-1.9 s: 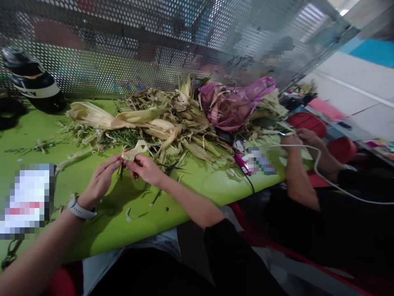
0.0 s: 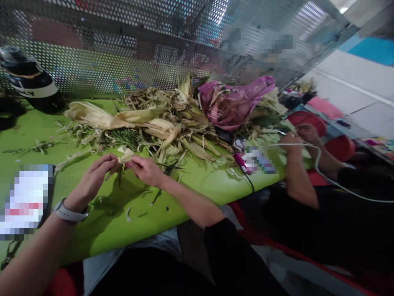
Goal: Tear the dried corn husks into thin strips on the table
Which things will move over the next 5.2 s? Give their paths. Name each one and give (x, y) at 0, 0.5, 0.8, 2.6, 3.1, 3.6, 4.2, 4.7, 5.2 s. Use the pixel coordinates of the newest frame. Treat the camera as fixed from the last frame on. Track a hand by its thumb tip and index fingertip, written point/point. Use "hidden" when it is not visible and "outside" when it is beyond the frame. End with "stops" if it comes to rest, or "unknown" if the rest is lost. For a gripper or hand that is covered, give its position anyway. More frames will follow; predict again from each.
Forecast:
pale knotted corn husk strip: (126, 157) (127, 154) (128, 152) (126, 166) (126, 164) (126, 172) (125, 165) (123, 167) (134, 174)
right hand: (125, 165)/(131, 172) (127, 161)/(135, 169) (130, 158)/(135, 167) (123, 168)/(120, 166) (132, 155)/(130, 163) (132, 155)/(138, 161) (132, 163)/(137, 170) (131, 174)/(134, 176) (124, 168)/(122, 167)

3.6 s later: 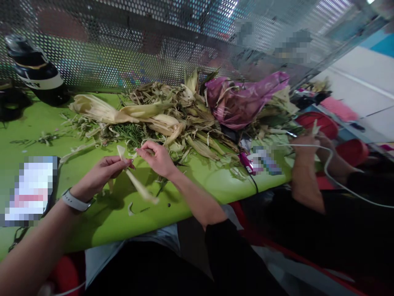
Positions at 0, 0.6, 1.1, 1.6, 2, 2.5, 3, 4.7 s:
pale knotted corn husk strip: (129, 166) (129, 160) (126, 161) (137, 169) (138, 160) (136, 161) (137, 158) (131, 165)
left hand: (132, 163)/(130, 171) (131, 160)/(131, 164) (131, 163)/(130, 167) (141, 175)/(135, 184) (130, 162)/(133, 158) (127, 159)/(128, 156) (124, 162)/(128, 160) (133, 163)/(132, 174)
right hand: (136, 150)/(142, 156) (136, 158)/(140, 164) (134, 169)/(137, 171) (127, 162)/(125, 162) (137, 149)/(136, 153) (132, 168)/(134, 164) (136, 153)/(135, 156) (134, 151)/(141, 158)

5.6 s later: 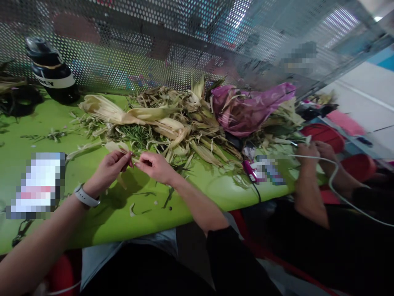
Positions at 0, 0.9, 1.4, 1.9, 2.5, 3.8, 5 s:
pale knotted corn husk strip: (130, 158) (138, 162) (137, 160) (136, 159) (134, 159) (132, 155) (128, 151)
left hand: (133, 154)/(131, 164) (142, 168)/(140, 175) (135, 158)/(138, 168) (134, 158)/(134, 163) (132, 156)/(135, 142) (134, 160)/(134, 151) (127, 150)/(126, 150)
right hand: (135, 165)/(142, 169) (139, 153)/(141, 156) (143, 147)/(142, 158) (145, 148)/(149, 153) (139, 157)/(140, 158) (135, 169)/(142, 172) (139, 156)/(139, 156)

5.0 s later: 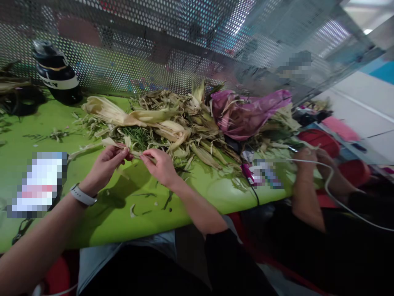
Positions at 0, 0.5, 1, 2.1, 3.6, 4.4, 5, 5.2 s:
pale knotted corn husk strip: (130, 152) (128, 149) (131, 152) (128, 150) (136, 156) (123, 145) (135, 159) (134, 158)
left hand: (130, 151)/(128, 151) (129, 151)/(126, 148) (132, 153)/(132, 151) (130, 152)/(127, 149) (137, 158)/(137, 159) (126, 148)/(124, 150) (137, 164)/(138, 164) (137, 164)/(138, 160)
right hand: (141, 157)/(141, 157) (127, 172)/(127, 170) (143, 156)/(140, 155) (136, 161)/(142, 143) (138, 155)/(142, 156) (136, 160)/(143, 142) (142, 154)/(142, 156) (142, 154)/(142, 156)

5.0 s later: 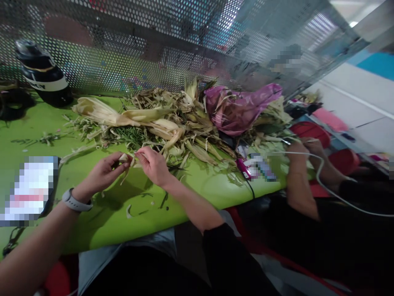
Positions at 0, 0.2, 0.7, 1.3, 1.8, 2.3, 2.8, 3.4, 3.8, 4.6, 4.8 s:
pale knotted corn husk strip: (128, 160) (127, 159) (123, 158) (125, 161) (127, 164) (127, 162) (128, 163) (130, 165) (131, 166) (135, 171) (135, 172)
left hand: (130, 165)/(132, 164) (130, 165)/(132, 161) (127, 161)/(123, 158) (130, 164)/(124, 160) (133, 169)/(130, 163) (133, 167)/(126, 160) (134, 168)/(128, 160) (135, 170)/(131, 162) (133, 171)/(132, 153) (135, 178)/(133, 148) (137, 178)/(134, 149)
right hand: (135, 155)/(135, 157) (135, 155)/(135, 156) (139, 150)/(145, 144) (134, 170)/(125, 159) (131, 162)/(130, 160) (130, 165)/(128, 155) (133, 164)/(129, 155) (136, 168)/(127, 154) (133, 166)/(131, 153) (136, 169)/(131, 169) (137, 169)/(130, 172)

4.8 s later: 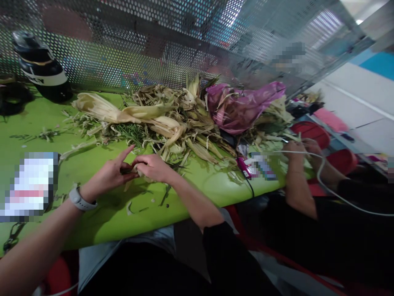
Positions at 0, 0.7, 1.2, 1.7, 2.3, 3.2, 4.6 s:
pale knotted corn husk strip: (136, 169) (139, 166) (138, 172) (134, 160) (135, 169) (123, 150) (136, 172)
left hand: (138, 175)/(135, 146) (135, 170)/(139, 157) (139, 178)/(145, 166) (136, 165)/(133, 153) (134, 166)/(137, 166) (130, 157)/(128, 152) (139, 180)/(141, 153)
right hand: (137, 166)/(131, 170) (138, 164)/(136, 159) (140, 151)/(139, 152) (142, 147)/(139, 145) (139, 149)/(140, 152) (139, 149)/(144, 153) (142, 149)/(145, 152)

